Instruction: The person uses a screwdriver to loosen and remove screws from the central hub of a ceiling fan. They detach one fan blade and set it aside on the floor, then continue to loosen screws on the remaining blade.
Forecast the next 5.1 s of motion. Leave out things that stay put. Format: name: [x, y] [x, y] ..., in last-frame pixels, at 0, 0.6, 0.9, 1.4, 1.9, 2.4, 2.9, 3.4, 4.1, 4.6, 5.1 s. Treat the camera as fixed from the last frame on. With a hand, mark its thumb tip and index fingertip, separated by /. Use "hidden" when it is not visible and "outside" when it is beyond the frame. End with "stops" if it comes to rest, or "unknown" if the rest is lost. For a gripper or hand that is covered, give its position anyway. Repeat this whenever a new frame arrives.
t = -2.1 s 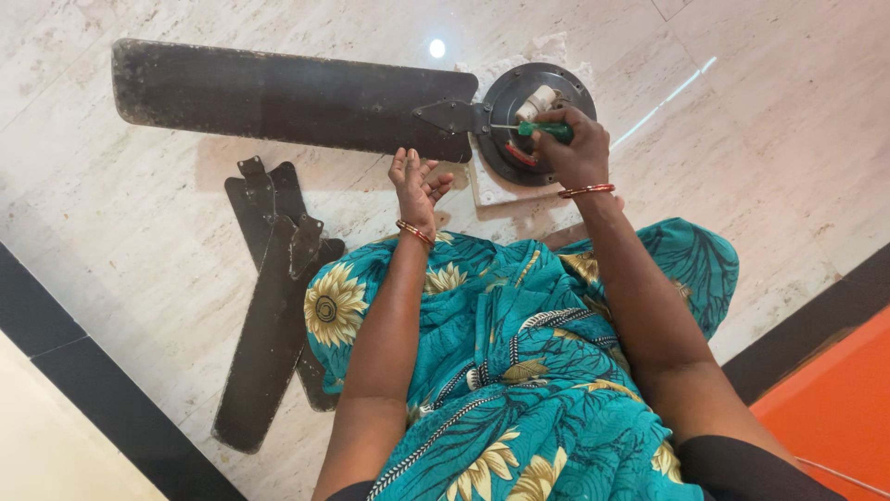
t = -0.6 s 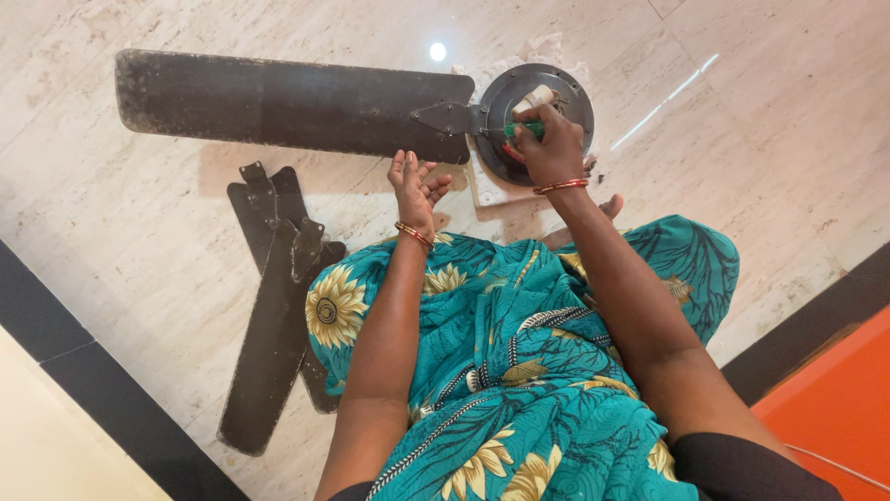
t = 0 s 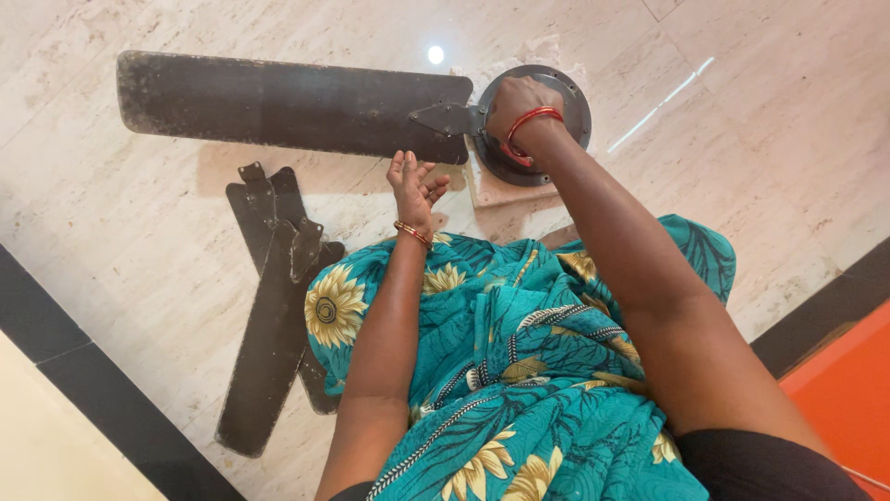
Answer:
right hand: [501, 119]/[505, 121] [494, 118]/[500, 113] [494, 131]/[499, 131] [503, 137]/[506, 135] [497, 124]/[499, 123] [508, 138]/[513, 137] [499, 132]/[501, 128] [499, 135]/[502, 136] [498, 131]/[499, 128] [502, 139]/[503, 131] [499, 154]/[504, 148]

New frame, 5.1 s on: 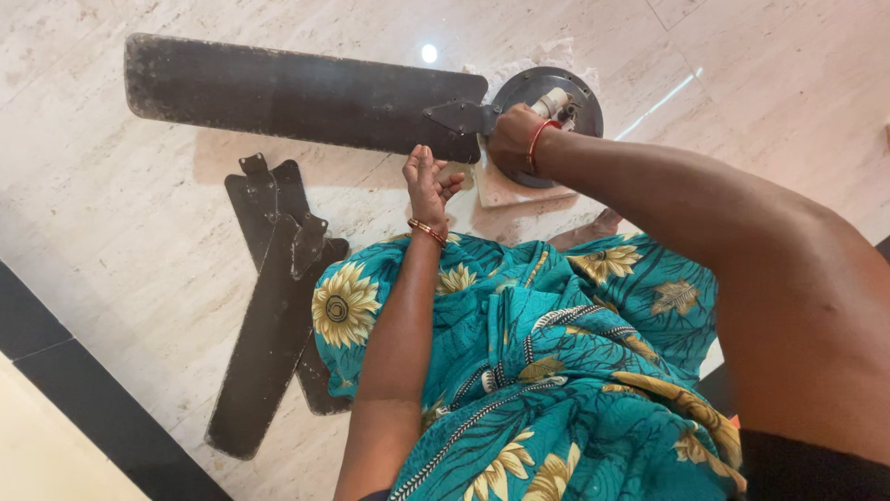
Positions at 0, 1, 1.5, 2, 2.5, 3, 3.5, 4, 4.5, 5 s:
green-handled screwdriver: hidden [535, 140] [531, 135] [531, 134] [527, 134] [522, 131] stops
right hand: [512, 155]/[517, 149] [537, 146]/[547, 127] [531, 138]/[541, 118] [527, 135]/[537, 116] [522, 138]/[533, 118] [519, 133]/[523, 105] [522, 135]/[525, 121] [507, 123]/[523, 121] [516, 140]/[516, 118] [529, 134]/[516, 113]

